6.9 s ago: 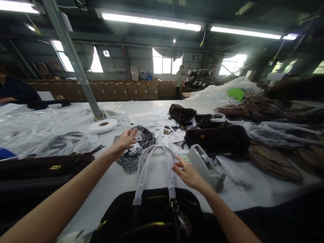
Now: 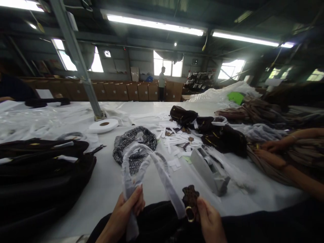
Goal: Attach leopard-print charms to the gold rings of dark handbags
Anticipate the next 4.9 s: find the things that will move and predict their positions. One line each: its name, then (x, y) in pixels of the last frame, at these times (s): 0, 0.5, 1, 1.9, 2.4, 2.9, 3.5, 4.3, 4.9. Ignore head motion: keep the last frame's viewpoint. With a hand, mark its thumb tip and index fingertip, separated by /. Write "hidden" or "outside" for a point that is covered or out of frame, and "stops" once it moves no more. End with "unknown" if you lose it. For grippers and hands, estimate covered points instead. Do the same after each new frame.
dark handbag with white-wrapped handles: (154, 224) (161, 216) (157, 212) (172, 215) (175, 208) (180, 204) (157, 172) (145, 149) (151, 162)
leopard-print bear charm: (190, 197) (190, 209) (189, 221) hidden hidden hidden hidden hidden hidden
left hand: (142, 184)/(138, 202) (147, 178)/(144, 181) (151, 151)/(152, 155) (154, 150)/(151, 156) (142, 186)/(147, 189) (153, 155)/(153, 166) (159, 139)/(149, 144) (143, 134)/(137, 143) (159, 120)/(152, 133)

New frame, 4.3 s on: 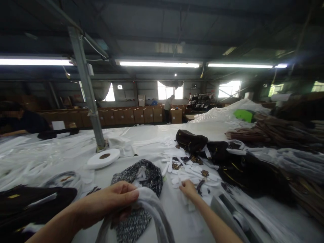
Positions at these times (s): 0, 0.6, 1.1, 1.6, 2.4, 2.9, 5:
dark handbag with white-wrapped handles: (144, 223) outside outside outside outside outside hidden
small white paper strip: hidden hidden (163, 221) (163, 214) (169, 190) (170, 203) (159, 187)
left hand: (142, 192)/(133, 208) (163, 169)/(155, 187) (162, 202)/(159, 214) (163, 188)/(161, 195) (167, 194)/(167, 199) (167, 199)/(165, 200) (160, 174)/(158, 173)
right hand: (178, 185)/(180, 186) outside/(166, 242) outside/(160, 229) outside/(168, 236) (160, 192)/(163, 206) (162, 210)/(160, 217) unknown

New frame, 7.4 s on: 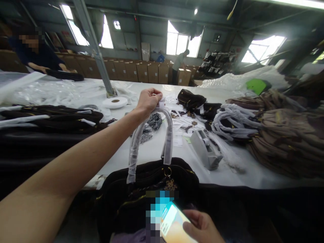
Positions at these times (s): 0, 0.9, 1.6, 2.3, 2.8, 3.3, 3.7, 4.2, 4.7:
dark handbag with white-wrapped handles: (144, 196) (138, 212) (141, 207) (143, 202) (163, 177) (150, 145) (148, 140) (148, 175) (144, 182)
leopard-print bear charm: (171, 186) hidden hidden (170, 198) hidden hidden hidden hidden (169, 186)
small white paper strip: (162, 104) (160, 100) (160, 100) (161, 100) (162, 105) (160, 102) (157, 94) (151, 102) (155, 126)

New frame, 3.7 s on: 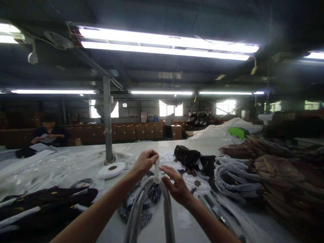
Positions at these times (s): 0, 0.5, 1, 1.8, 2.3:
dark handbag with white-wrapped handles: (152, 228) outside outside outside outside
small white paper strip: (157, 170) (152, 175) (156, 199) (161, 202) (168, 180)
left hand: (160, 155)/(159, 158) (154, 161)/(153, 163) outside outside outside
right hand: (161, 179)/(157, 173) (160, 218)/(168, 182) (168, 240)/(172, 241) outside (180, 217)/(181, 220)

